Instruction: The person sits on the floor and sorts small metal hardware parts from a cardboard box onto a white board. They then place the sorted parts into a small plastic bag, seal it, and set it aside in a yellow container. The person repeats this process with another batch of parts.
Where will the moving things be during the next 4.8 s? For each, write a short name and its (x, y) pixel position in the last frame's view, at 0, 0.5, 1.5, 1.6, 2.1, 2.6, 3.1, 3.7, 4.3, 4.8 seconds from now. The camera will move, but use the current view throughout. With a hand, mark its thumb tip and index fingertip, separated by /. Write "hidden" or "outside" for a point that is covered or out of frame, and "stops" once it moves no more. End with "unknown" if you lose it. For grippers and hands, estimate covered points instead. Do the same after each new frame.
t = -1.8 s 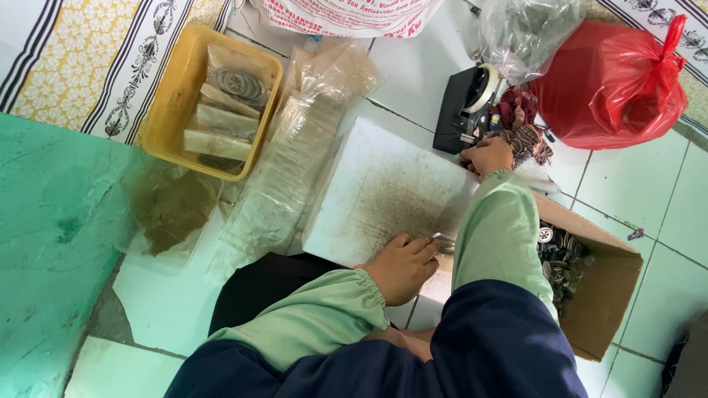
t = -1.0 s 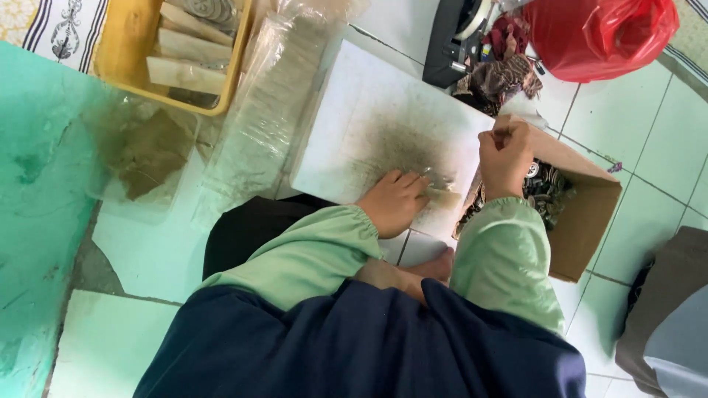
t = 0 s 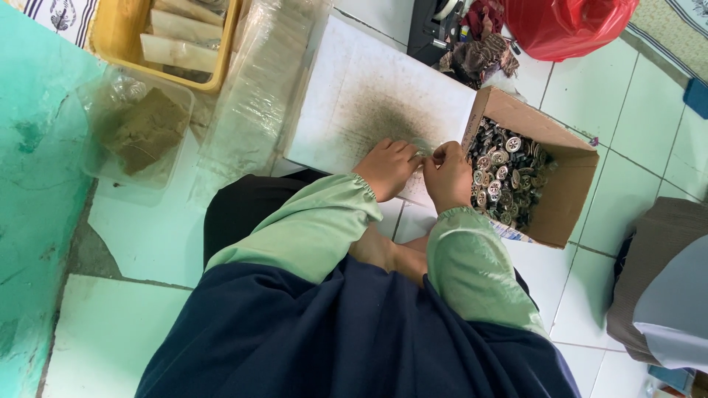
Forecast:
small clear plastic bag of metal parts: (421, 154) (426, 156) (426, 160) (426, 161) (423, 165) (422, 162) (424, 159) (419, 157) (380, 114) (245, 14)
left hand: (408, 168)/(416, 164) (410, 167)/(414, 163) (407, 166)/(412, 157) (407, 165)/(411, 158) (407, 164)/(416, 157) (411, 176)/(420, 154) (412, 180)/(422, 155) (410, 163)/(410, 159) (380, 94)/(376, 90) (217, 19)/(192, 7)
right hand: (427, 160)/(437, 156) (428, 160)/(441, 155) (423, 160)/(451, 163) (426, 161)/(452, 167) (423, 164)/(445, 167) (417, 181)/(428, 155) (417, 182)/(422, 170) (426, 170)/(431, 164) (396, 126)/(400, 113) (272, 15)/outside

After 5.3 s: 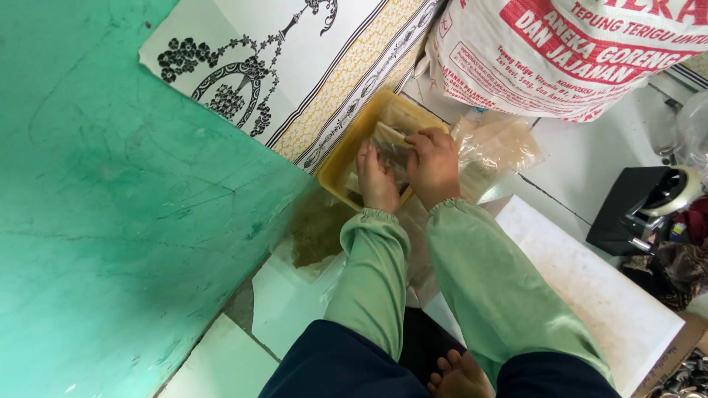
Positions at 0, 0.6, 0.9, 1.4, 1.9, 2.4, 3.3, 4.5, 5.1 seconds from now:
left hand: (369, 144)/(363, 138) (435, 187)/(421, 165) (517, 343)/(523, 320) (492, 374)/(497, 366) outside outside outside outside outside
right hand: (413, 149)/(410, 139) (428, 222)/(433, 208) (487, 331)/(503, 306) outside outside outside outside outside outside

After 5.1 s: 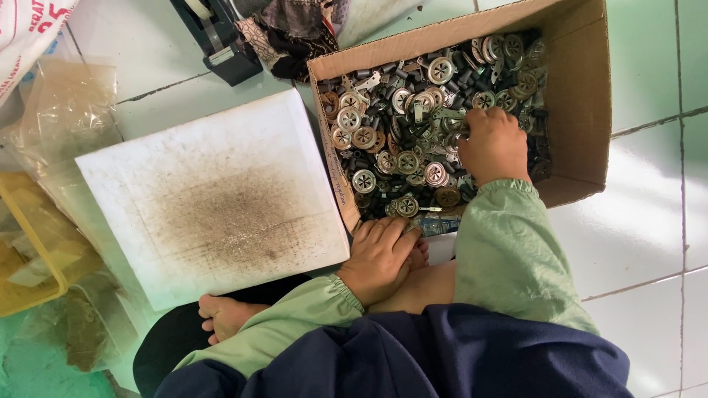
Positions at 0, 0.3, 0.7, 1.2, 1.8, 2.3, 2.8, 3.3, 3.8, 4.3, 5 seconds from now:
small flat metal plate: hidden hidden hidden hidden (415, 200) hidden hidden hidden hidden hidden (264, 221)
left hand: (413, 251)/(420, 226) (413, 253)/(420, 226) (412, 251)/(419, 227) (411, 247)/(419, 227) (420, 210)/(420, 185) (380, 190)/(382, 186) (375, 185)/(375, 180) (376, 182)/(374, 179) (378, 185)/(374, 181) (380, 182)/(375, 179) (259, 227)/(255, 224)
right hand: (461, 140)/(470, 125) (441, 134)/(437, 128) (424, 139)/(425, 120) (420, 129)/(427, 122) (441, 200)/(440, 196) (407, 178)/(402, 166) (410, 177)/(413, 146) (424, 159)/(419, 142) (442, 134)/(441, 125) (421, 136)/(425, 131) (313, 206)/(311, 203)

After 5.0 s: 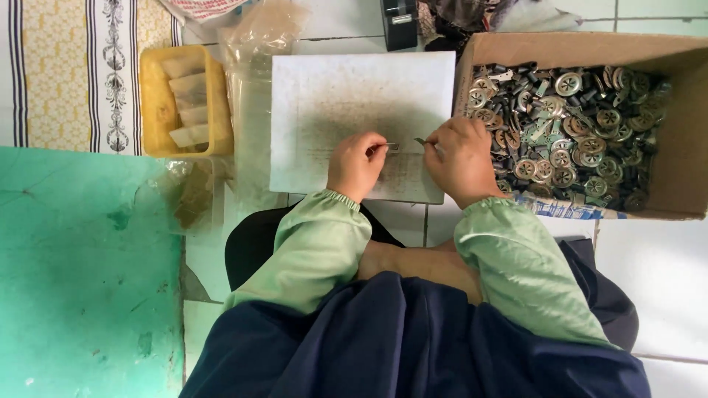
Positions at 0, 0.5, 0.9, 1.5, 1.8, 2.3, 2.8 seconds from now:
small flat metal plate: (423, 142) (400, 142) (395, 139) stops
left hand: (383, 148)/(382, 144) (385, 144)/(383, 136) (490, 169)/(493, 164) (535, 174)/(533, 158) (522, 174)/(516, 165) (522, 167)/(514, 162) (520, 162)/(512, 162)
right hand: (431, 147)/(432, 143) (414, 143)/(413, 141) (542, 174)/(538, 166) (558, 139)/(554, 133) (536, 146)/(550, 135) (541, 144)/(559, 136) (554, 143)/(553, 143)

